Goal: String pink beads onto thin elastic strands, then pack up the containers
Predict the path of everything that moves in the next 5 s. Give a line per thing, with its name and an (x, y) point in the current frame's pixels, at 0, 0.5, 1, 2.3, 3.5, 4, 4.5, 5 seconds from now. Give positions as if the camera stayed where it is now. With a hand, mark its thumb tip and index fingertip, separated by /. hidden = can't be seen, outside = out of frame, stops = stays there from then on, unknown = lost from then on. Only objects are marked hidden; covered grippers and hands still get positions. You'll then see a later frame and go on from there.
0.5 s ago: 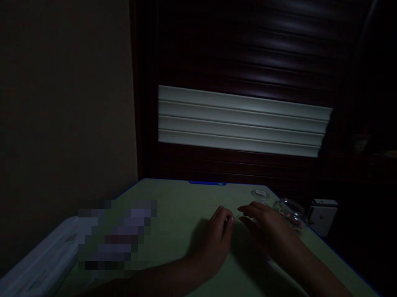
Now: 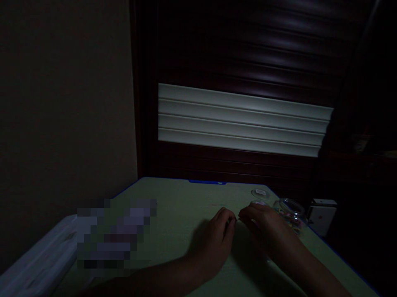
thin elastic band: hidden hidden (213, 205) (213, 205) (213, 205) (213, 205) (217, 204) (222, 204)
left hand: (232, 221)/(236, 226) (233, 220)/(236, 227) (232, 220)/(235, 227) (226, 213)/(228, 220) (207, 205)/(209, 206) (207, 204)/(208, 209) (206, 203)/(209, 207) (208, 203)/(212, 204)
right hand: (246, 217)/(242, 225) (253, 214)/(247, 221) (271, 212)/(268, 221) (256, 211)/(250, 219) (248, 218)/(246, 230) stops

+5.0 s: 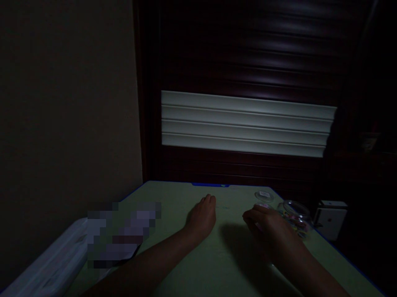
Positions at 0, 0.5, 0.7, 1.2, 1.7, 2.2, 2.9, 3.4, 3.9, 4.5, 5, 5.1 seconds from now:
thin elastic band: (225, 206) (230, 206) (234, 211) (239, 214) (241, 217) (244, 217) hidden hidden hidden hidden hidden hidden
left hand: (211, 206)/(215, 207) (224, 207)/(227, 213) (228, 211)/(231, 218) (232, 215)/(236, 223) (235, 218)/(238, 225) (236, 219)/(240, 225) (237, 220)/(240, 227) (237, 220)/(240, 226) (235, 216)/(238, 224) (217, 206)/(220, 210) (222, 205)/(223, 210) (222, 206)/(222, 211)
right hand: (251, 219)/(250, 232) (253, 216)/(246, 224) (253, 215)/(244, 218) (252, 217)/(241, 212) (251, 216)/(244, 218) (259, 217)/(254, 223) (272, 219)/(271, 228) (272, 220)/(270, 229) (259, 212)/(259, 223) (256, 213)/(257, 225) stops

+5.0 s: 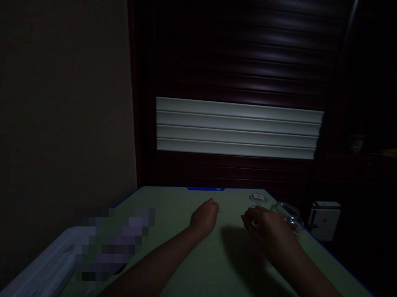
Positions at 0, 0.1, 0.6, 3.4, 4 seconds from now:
left hand: (217, 209)/(218, 214) (217, 210)/(217, 215) (217, 210)/(218, 216) (234, 225)/(238, 238) (231, 224)/(235, 238)
right hand: (248, 217)/(248, 227) (249, 218)/(248, 227) (247, 217)/(249, 229) (278, 224)/(276, 237) (274, 223)/(267, 232)

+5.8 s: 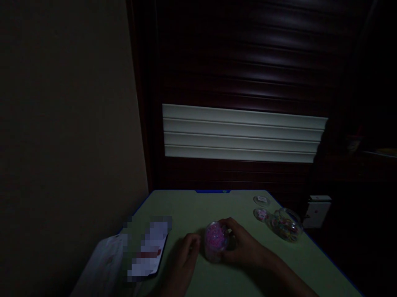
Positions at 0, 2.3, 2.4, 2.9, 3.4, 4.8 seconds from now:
clear round lid with pink pattern: (261, 214) (251, 210) (242, 209) (229, 220) (231, 228) (228, 227)
right hand: (224, 259)/(219, 226) (245, 206)/(244, 202) (243, 214)/(239, 203) (236, 235)/(226, 210) (235, 242)/(230, 228) (282, 225)/(287, 206)

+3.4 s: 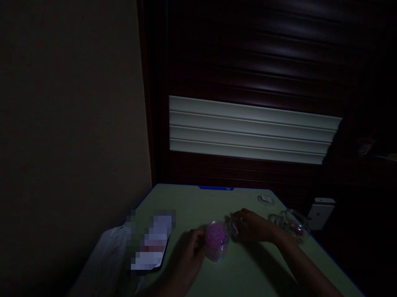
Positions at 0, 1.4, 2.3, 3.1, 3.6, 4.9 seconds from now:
clear jar of colorful hair ties: (293, 225) (291, 225) (263, 243) stops
clear lid with white label: (265, 199) (265, 199) (265, 199) (264, 200) (263, 199) (217, 234)
right hand: (239, 240)/(233, 225) (286, 226)/(292, 207) (267, 261)/(262, 221) (260, 205)/(264, 197) (260, 201)/(264, 196) (223, 253)/(214, 220)

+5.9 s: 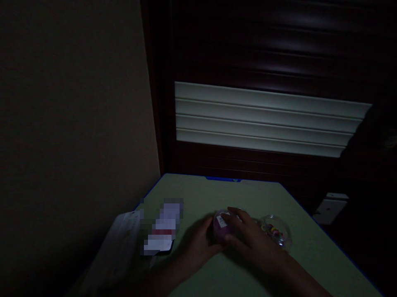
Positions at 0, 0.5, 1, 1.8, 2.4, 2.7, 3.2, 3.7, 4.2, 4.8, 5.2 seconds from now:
right hand: (229, 240)/(222, 216) (232, 230)/(226, 220) (228, 243)/(227, 215) (236, 240)/(221, 224) (232, 245)/(222, 215) (231, 247)/(220, 212) (236, 245)/(216, 217) (233, 245)/(221, 225) (230, 245)/(223, 218) (225, 245)/(224, 217) (233, 248)/(220, 204)

